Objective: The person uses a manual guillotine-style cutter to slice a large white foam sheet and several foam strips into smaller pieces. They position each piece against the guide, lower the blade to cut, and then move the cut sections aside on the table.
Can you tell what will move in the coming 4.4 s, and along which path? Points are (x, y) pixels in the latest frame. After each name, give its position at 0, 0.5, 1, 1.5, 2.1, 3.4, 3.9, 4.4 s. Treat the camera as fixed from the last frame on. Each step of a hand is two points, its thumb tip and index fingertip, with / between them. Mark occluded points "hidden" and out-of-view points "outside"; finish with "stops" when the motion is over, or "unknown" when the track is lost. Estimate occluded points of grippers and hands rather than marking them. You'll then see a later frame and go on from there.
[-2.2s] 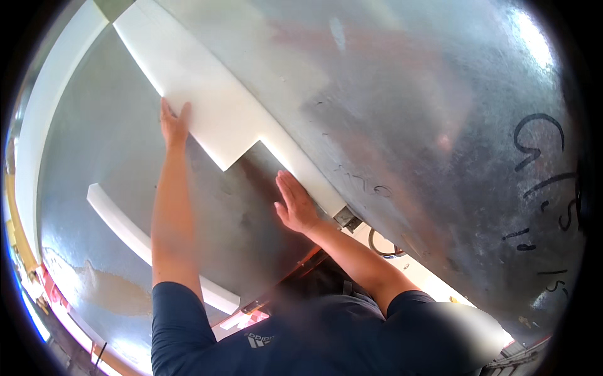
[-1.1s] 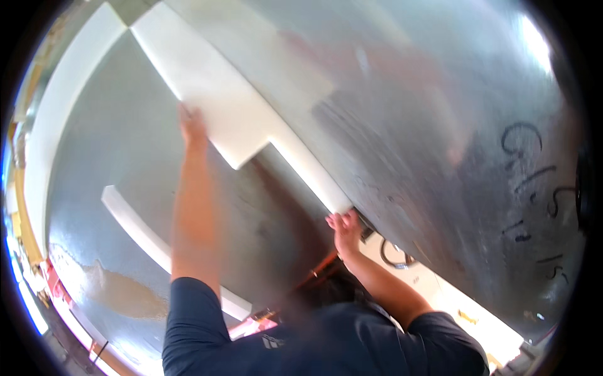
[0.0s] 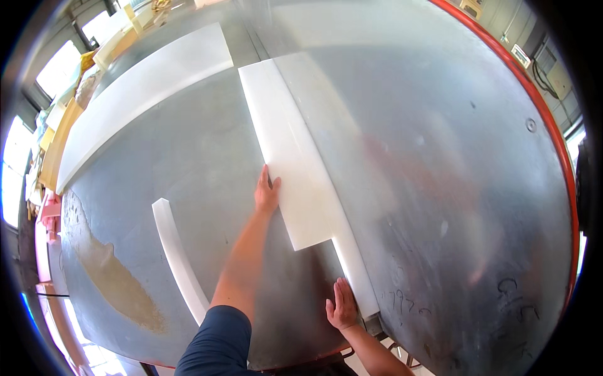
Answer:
wide white foam sheet: (294, 164) (289, 157) (290, 153) (291, 153) (291, 157) (292, 155) (292, 157) (298, 155)
sliding metal cutter table with guide: (236, 160) (228, 150) (229, 145) (227, 145) (231, 147) (228, 145) (234, 147) (236, 150)
left hand: (279, 180)/(266, 166) (267, 156)/(255, 147) (266, 137)/(256, 130) (267, 137)/(256, 130) (266, 135)/(257, 129) (268, 135)/(258, 126) (270, 133)/(260, 125) (291, 185)/(276, 172)

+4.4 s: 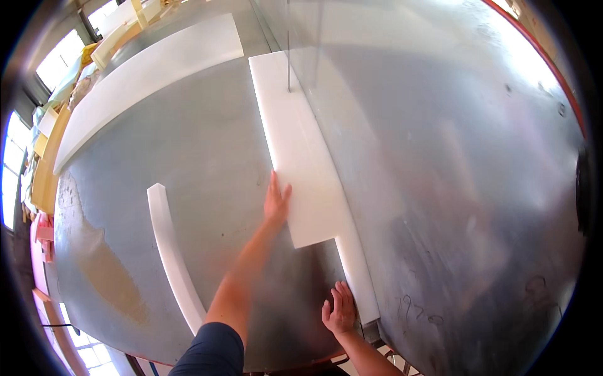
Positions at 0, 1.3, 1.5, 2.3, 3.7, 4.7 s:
wide white foam sheet: (297, 155) (295, 160) (295, 158) (295, 164) (299, 174) (302, 176)
sliding metal cutter table with guide: (231, 146) (232, 158) (232, 160) (234, 169) (234, 180) (239, 178)
left hand: (288, 187)/(273, 174) (295, 208)/(278, 191) (295, 208)/(278, 191) (294, 208)/(278, 192) (296, 204)/(279, 188) (298, 204)/(281, 187)

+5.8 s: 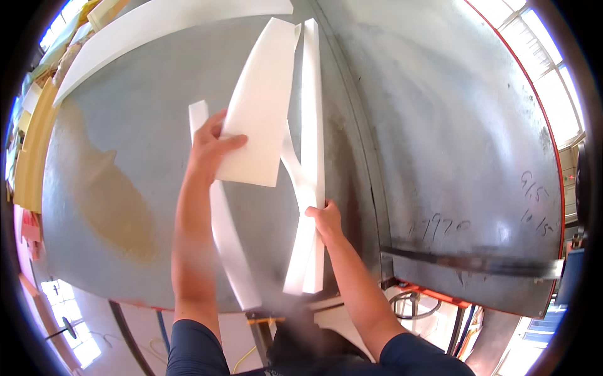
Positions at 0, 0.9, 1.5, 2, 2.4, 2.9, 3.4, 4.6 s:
wide white foam sheet: (259, 108) (141, 225) stops
long white foam strip: (314, 155) (306, 199) (310, 219) (274, 169) (265, 158) stops
long thin white foam offcut: (295, 174) (283, 204) (207, 248) outside outside outside outside (187, 367)
sliding metal cutter table with guide: (231, 80) (231, 80) (231, 80) (231, 80) (141, 151) (155, 137) (178, 100) (158, 136)
left hand: (245, 138)/(229, 112) (223, 262)/(222, 258) (209, 297)/(213, 296) unknown
right hand: (308, 211)/(318, 201) (296, 264)/(319, 235) (309, 264)/(313, 241) (276, 202)/(280, 183) (313, 277)/(318, 274) (340, 282)/(341, 270) (333, 281)/(333, 271) (339, 292)/(340, 279)

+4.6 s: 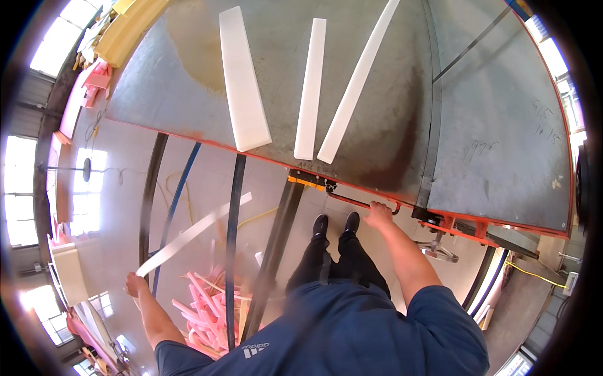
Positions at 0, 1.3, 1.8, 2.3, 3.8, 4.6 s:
short white foam strip: (311, 89) (331, 54) (421, 94) (420, 97) (422, 109) (431, 112)
long thin white foam offcut: (184, 240) hidden (285, 163) stops
sliding metal cutter table with guide: (283, 23) (350, 15) stops
left hand: (135, 276)/(135, 275) (343, 88)/(333, 81) (416, 109)/(431, 109) (416, 109)/(430, 110) (409, 88)/(399, 82) (430, 100)/(425, 89)
right hand: (366, 217)/(373, 207) (359, 216)/(364, 205) (426, 174)/(432, 160) (427, 159)/(431, 145) (422, 176)/(420, 173) (406, 156)/(422, 144)

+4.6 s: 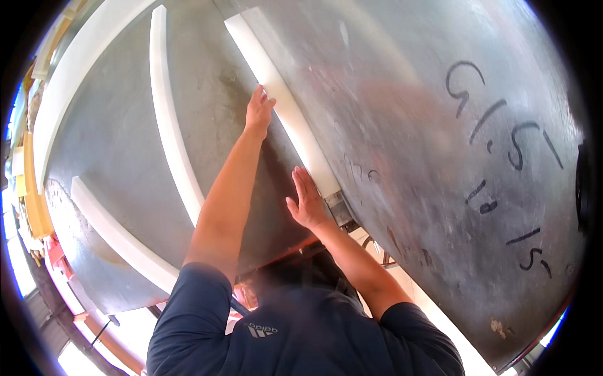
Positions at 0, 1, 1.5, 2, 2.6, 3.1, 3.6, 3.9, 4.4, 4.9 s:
short white foam strip: (287, 108) (283, 95) (285, 94) (287, 93) (290, 98) (296, 103) stops
sliding metal cutter table with guide: (137, 103) (179, 70) (175, 70) (172, 66) (176, 76) (177, 88) (181, 103) (184, 109) (177, 119) (174, 124)
left hand: (275, 99)/(263, 86) (254, 71)/(247, 55) (254, 71)/(248, 55) (255, 73)/(249, 54) (259, 78)/(253, 59) (284, 134)/(282, 111) (282, 132)/(278, 107) (286, 132)/(282, 106) stops
right hand: (291, 197)/(297, 172) (295, 195)/(301, 176) (296, 196)/(302, 177) (298, 195)/(302, 177) (293, 192)/(298, 174) (294, 185)/(297, 168) (292, 184)/(295, 168) (292, 182)/(294, 166) (291, 183)/(293, 167) (281, 181)/(284, 162)

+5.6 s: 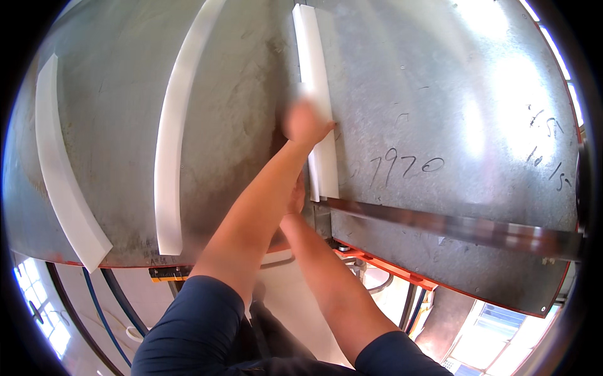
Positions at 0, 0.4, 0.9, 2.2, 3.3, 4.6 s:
short white foam strip: (318, 99) (310, 77) (132, 125) (117, 197) stops
short thin white foam offcut: (307, 118) (294, 91) hidden (68, 337) outside hidden
sliding metal cutter table with guide: (217, 38) (217, 38) (217, 38) (53, 82) (40, 114) (91, 29)
left hand: (328, 123)/(308, 101) (320, 81)/(294, 63) (135, 136)/(117, 107) (101, 373)/(102, 375) unknown
right hand: (272, 176)/(281, 160) (272, 175)/(283, 158) (286, 165)/(296, 151) (258, 238)/(260, 225) (252, 250)/(251, 237) (258, 265)/(257, 246)

